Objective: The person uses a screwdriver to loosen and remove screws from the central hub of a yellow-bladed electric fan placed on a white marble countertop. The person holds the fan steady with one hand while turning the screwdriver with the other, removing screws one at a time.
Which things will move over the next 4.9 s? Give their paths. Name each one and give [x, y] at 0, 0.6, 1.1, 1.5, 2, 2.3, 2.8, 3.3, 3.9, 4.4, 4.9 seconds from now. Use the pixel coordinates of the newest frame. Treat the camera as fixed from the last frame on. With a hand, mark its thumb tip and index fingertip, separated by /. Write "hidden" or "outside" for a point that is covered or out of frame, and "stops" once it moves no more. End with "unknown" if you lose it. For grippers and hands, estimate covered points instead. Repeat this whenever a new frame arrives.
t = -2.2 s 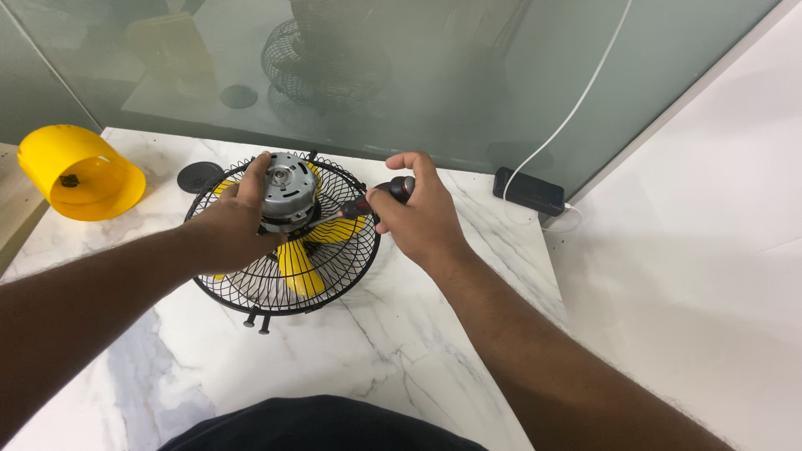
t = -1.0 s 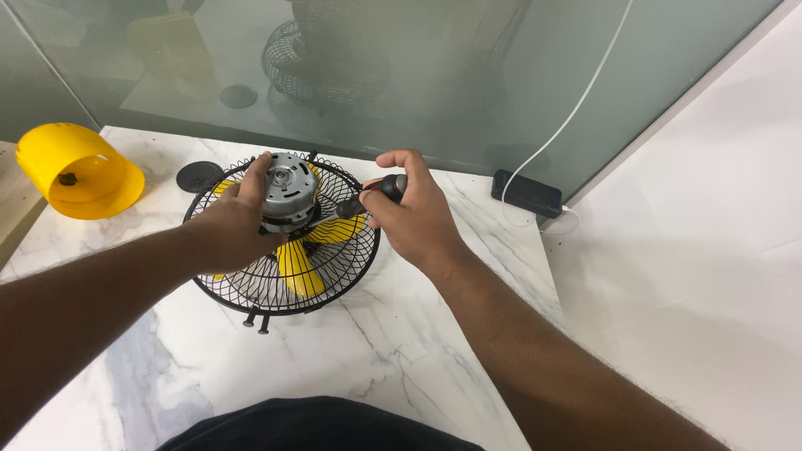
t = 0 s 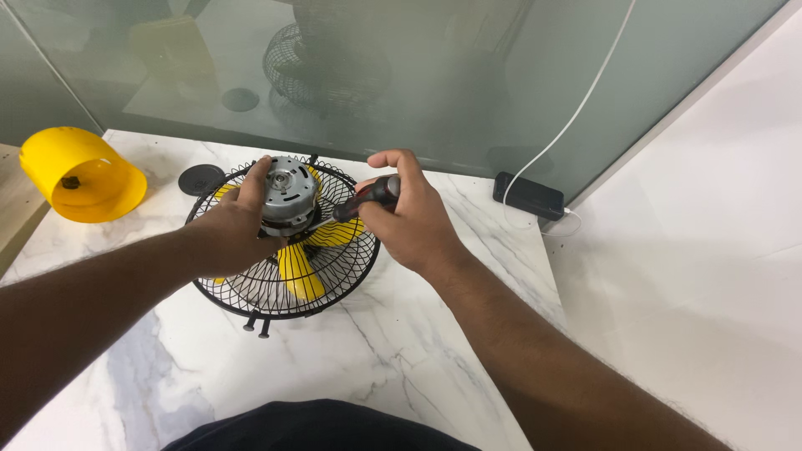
right hand: [362, 199]/[370, 156] [362, 197]/[378, 171] [365, 187]/[386, 176] [364, 186]/[387, 173] [367, 183]/[392, 177] [369, 189]/[392, 175] [369, 183]/[389, 173] [366, 179]/[390, 173] [353, 190]/[376, 161] [350, 182]/[377, 170] [357, 201]/[378, 195]

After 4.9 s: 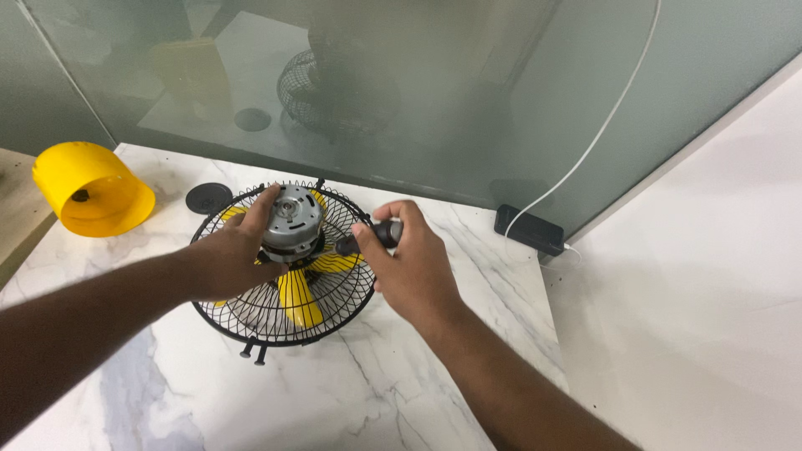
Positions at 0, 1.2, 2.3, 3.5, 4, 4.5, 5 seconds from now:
left hand: [283, 270]/[272, 183] [299, 269]/[269, 187] [286, 276]/[267, 188] [268, 286]/[278, 197] [267, 285]/[273, 202] [265, 285]/[276, 195] [265, 285]/[279, 197]
right hand: [358, 229]/[379, 223] [376, 259]/[381, 225] [387, 246]/[397, 217] [389, 212]/[410, 214] [386, 219]/[413, 211] [369, 212]/[389, 189] [385, 227]/[409, 224]

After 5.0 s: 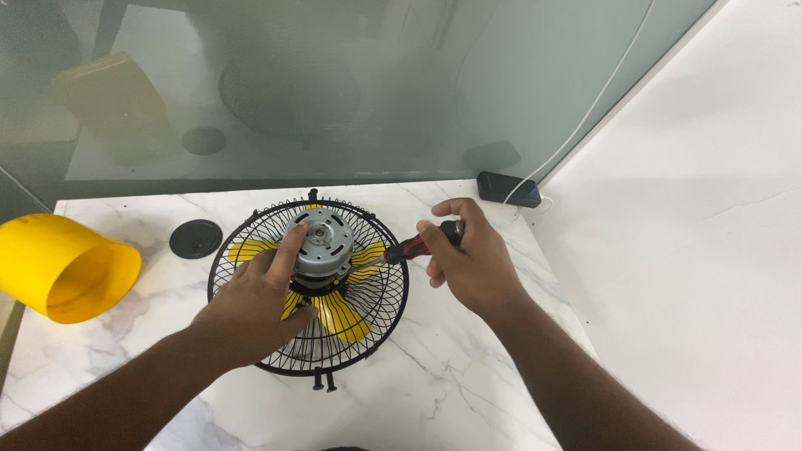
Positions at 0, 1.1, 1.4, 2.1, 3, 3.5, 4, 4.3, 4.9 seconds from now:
black and red screwdriver: [403, 249] [399, 250] [399, 248] [404, 249] [399, 256] [403, 249] [402, 240] [388, 235] [385, 237]
left hand: [313, 315]/[300, 224] [313, 316]/[302, 222] [311, 316]/[301, 224] [315, 315]/[302, 221] [313, 321]/[291, 228] [313, 320]/[297, 223] [314, 321]/[296, 226] [324, 318]/[295, 225] [331, 311]/[293, 222]
right hand: [427, 231]/[440, 222] [421, 233]/[439, 220] [414, 225]/[423, 198] [421, 230]/[435, 207] [413, 234]/[426, 208] [424, 230]/[438, 220] [421, 215]/[437, 214] [386, 216]/[401, 207] [379, 220]/[393, 210]

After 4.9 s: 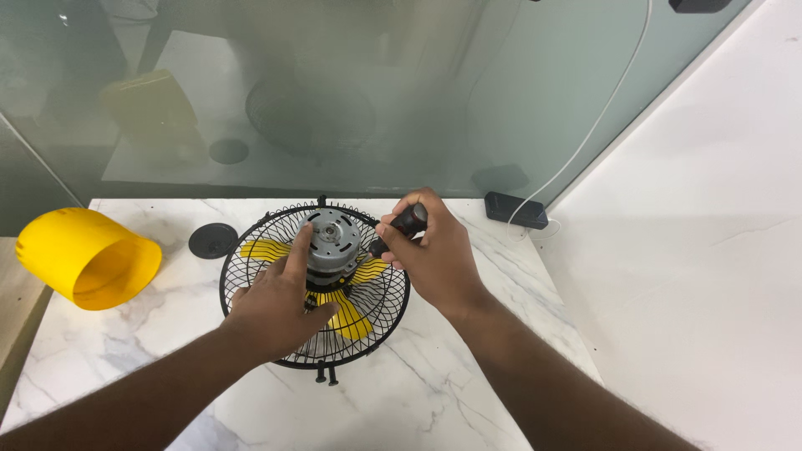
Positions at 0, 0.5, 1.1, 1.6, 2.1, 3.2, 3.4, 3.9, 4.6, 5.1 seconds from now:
black and red screwdriver: [386, 241] [387, 246] [394, 253] [398, 254] [395, 252] stops
left hand: [333, 311]/[302, 226] [312, 309]/[277, 250] [308, 308]/[278, 252] stops
right hand: [381, 224]/[395, 216] [384, 233]/[398, 228] [395, 240]/[411, 235] [402, 243]/[416, 236] [406, 238]/[423, 241] [406, 229]/[430, 222] [401, 229]/[419, 204] [403, 228]/[427, 220] [407, 230]/[425, 213] [406, 238]/[426, 232]

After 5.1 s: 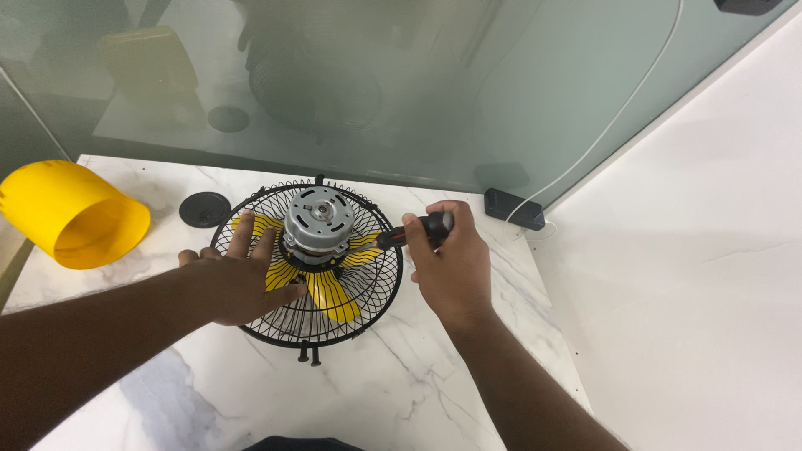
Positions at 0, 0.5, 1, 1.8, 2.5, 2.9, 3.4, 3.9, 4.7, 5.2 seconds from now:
right hand: [411, 227]/[430, 223] [414, 221]/[434, 211] [419, 231]/[435, 208] [411, 223]/[432, 213] [411, 222]/[428, 217] [414, 219]/[426, 208] [412, 220]/[430, 215] [406, 218]/[431, 204] [404, 210]/[427, 189] [408, 218]/[425, 191]

